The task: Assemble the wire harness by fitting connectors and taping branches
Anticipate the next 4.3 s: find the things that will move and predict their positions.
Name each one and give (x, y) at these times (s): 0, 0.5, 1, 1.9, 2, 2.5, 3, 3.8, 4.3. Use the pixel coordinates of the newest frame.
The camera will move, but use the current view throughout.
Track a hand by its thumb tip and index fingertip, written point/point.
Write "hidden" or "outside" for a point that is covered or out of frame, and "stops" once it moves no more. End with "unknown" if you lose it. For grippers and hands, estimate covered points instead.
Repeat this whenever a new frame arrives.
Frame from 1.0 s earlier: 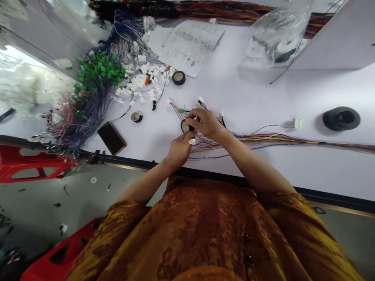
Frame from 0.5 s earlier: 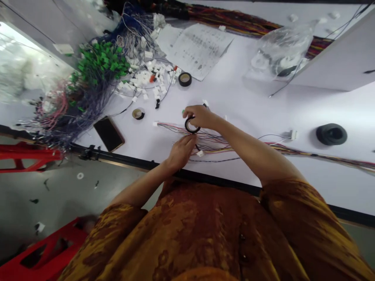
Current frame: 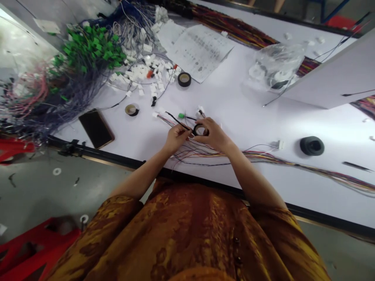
black tape roll: (200, 130) (200, 133) (216, 130) (244, 125) (244, 125) (243, 125) (160, 104) (152, 105) (152, 109)
multicolored branched wire harness: (236, 155) (231, 150) (228, 147) (223, 148) (225, 148) (224, 146) (220, 140) (214, 135) (214, 137)
left hand: (193, 131)/(190, 132) (196, 132)/(193, 133) (192, 128)/(190, 131) (160, 120)/(156, 108) (161, 118)/(159, 109) (155, 112)/(154, 111) (141, 104)/(146, 104) (141, 102)/(148, 106) (141, 106)/(146, 108)
right hand: (194, 134)/(194, 123) (195, 137)/(195, 132) (192, 141)/(192, 142) (190, 121)/(189, 127) (190, 120)/(188, 126) (250, 125)/(254, 125) (165, 101)/(168, 100) (154, 99)/(159, 107) (156, 103)/(163, 103)

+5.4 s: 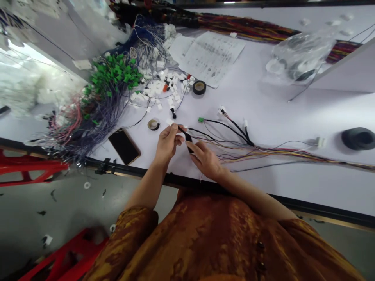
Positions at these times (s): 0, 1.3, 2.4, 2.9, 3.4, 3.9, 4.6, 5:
black tape roll: (189, 143) (205, 132) (216, 137) (219, 143) (213, 138) (218, 157) (219, 161) (224, 161)
multicolored branched wire harness: (254, 148) (258, 154) (262, 154) (261, 154) (261, 157) (260, 159) (250, 162) (251, 161)
left hand: (177, 123)/(182, 128) (198, 139)/(198, 142) (210, 144)/(211, 144) (200, 133)/(201, 136) (211, 152)/(208, 155) (207, 140)/(204, 144) (213, 151)/(211, 152) (216, 152)/(215, 152)
right hand: (193, 150)/(189, 140) (204, 131)/(205, 126) (216, 147)/(215, 139) (221, 157)/(215, 150) (213, 135)/(208, 130) (220, 151)/(216, 145) (216, 138)/(215, 145) (208, 142)/(210, 143)

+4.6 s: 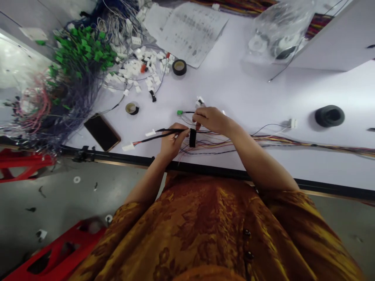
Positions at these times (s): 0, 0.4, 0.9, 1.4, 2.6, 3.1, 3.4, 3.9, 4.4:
black tape roll: (192, 137) (195, 136) (194, 132) (192, 132) (205, 120) (217, 121) (213, 134) (222, 119) (216, 117)
multicolored branched wire harness: (226, 140) (226, 138) (228, 137) (227, 136) (243, 132) (251, 138) (242, 135) (256, 136) (257, 136)
left hand: (189, 130)/(188, 132) (190, 130)/(191, 131) (189, 126)/(190, 127) (188, 127)/(188, 128) (194, 115)/(191, 119) (204, 127)/(198, 125) (210, 117)/(207, 119) (209, 125)/(207, 126) (219, 133)/(215, 134)
right hand: (193, 118)/(193, 125) (186, 123)/(189, 124) (196, 106)/(201, 111) (184, 127)/(190, 125) (207, 134)/(206, 130) (221, 118)/(218, 112) (217, 138)/(213, 127) (220, 122)/(217, 115) (220, 117)/(219, 112)

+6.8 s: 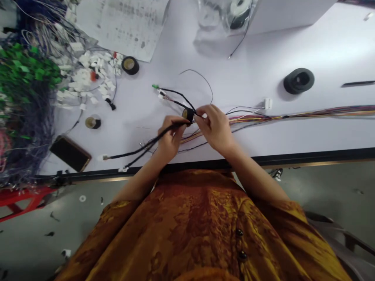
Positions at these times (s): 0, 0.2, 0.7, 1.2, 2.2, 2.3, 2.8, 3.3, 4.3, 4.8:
black tape roll: (188, 116) (190, 108) (192, 118) (199, 105) hidden hidden (211, 111) (222, 107) (241, 101) (241, 101)
multicolored branched wire harness: (231, 120) (232, 118) (236, 120) (219, 123) (210, 131) (208, 129) (206, 126) (201, 127) (193, 113) (196, 107)
left hand: (186, 125)/(185, 124) (186, 130)/(185, 131) (193, 125)/(193, 123) (186, 123)/(185, 126) (199, 133)/(202, 133) (198, 133)/(201, 134) (201, 113)/(192, 112) (199, 114)/(192, 113) (131, 90)/(149, 104) (180, 134)/(181, 120)
right hand: (193, 122)/(190, 117) (194, 109)/(191, 101) (201, 122)/(194, 120) (201, 102)/(196, 96) unknown

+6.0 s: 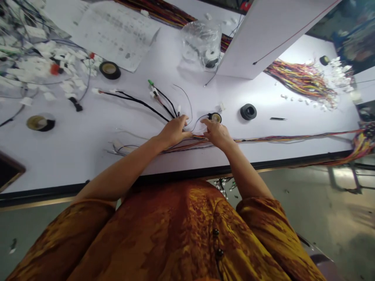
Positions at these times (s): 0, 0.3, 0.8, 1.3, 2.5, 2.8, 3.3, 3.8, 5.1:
multicolored branched wire harness: (192, 136) (188, 135) (186, 132) (186, 132) (176, 132) (179, 133) (182, 131) (182, 132) (167, 134)
white multi-pin connector: (221, 107) (220, 109) (220, 101) (131, 141) (104, 121) (102, 121) (102, 121) (103, 120) (109, 122)
left hand: (191, 134)/(190, 122) (186, 124)/(186, 124) (178, 112)/(174, 116) (138, 137)/(137, 129) (104, 121)/(106, 114) (106, 121)/(104, 114) (108, 120)/(104, 116) (107, 119)/(104, 115) (102, 116)/(110, 116)
right hand: (204, 131)/(199, 122) (212, 120)/(212, 113) (219, 102)/(222, 102) (161, 146)/(153, 137) (182, 128)/(180, 127) (184, 152)/(181, 150) (196, 143)/(192, 143) (197, 140)/(196, 143) (122, 169)/(117, 173)

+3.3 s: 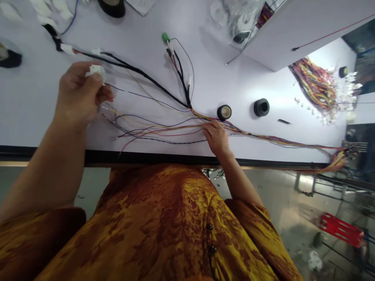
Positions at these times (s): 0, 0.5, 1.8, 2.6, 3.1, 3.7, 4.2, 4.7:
multicolored branched wire harness: (193, 112) (193, 113) (182, 111) (179, 106) (180, 106) (182, 107) (185, 110) (190, 111)
white multi-pin connector: (97, 73) (96, 73) (104, 77) (102, 78) (105, 79) (113, 86) (113, 86) (111, 83)
left hand: (104, 75)/(99, 67) (103, 73)/(99, 67) (97, 67)/(107, 70) (92, 65)/(108, 69) (102, 71)/(114, 75) (116, 82)/(119, 83) (118, 84)/(119, 82) (115, 82)/(119, 78)
right hand: (204, 129)/(199, 128) (205, 127)/(202, 129) (120, 142)/(113, 145) (115, 78)/(119, 83) (119, 84)/(124, 93) (122, 91)/(128, 97) (124, 92)/(129, 99) (123, 91)/(126, 99)

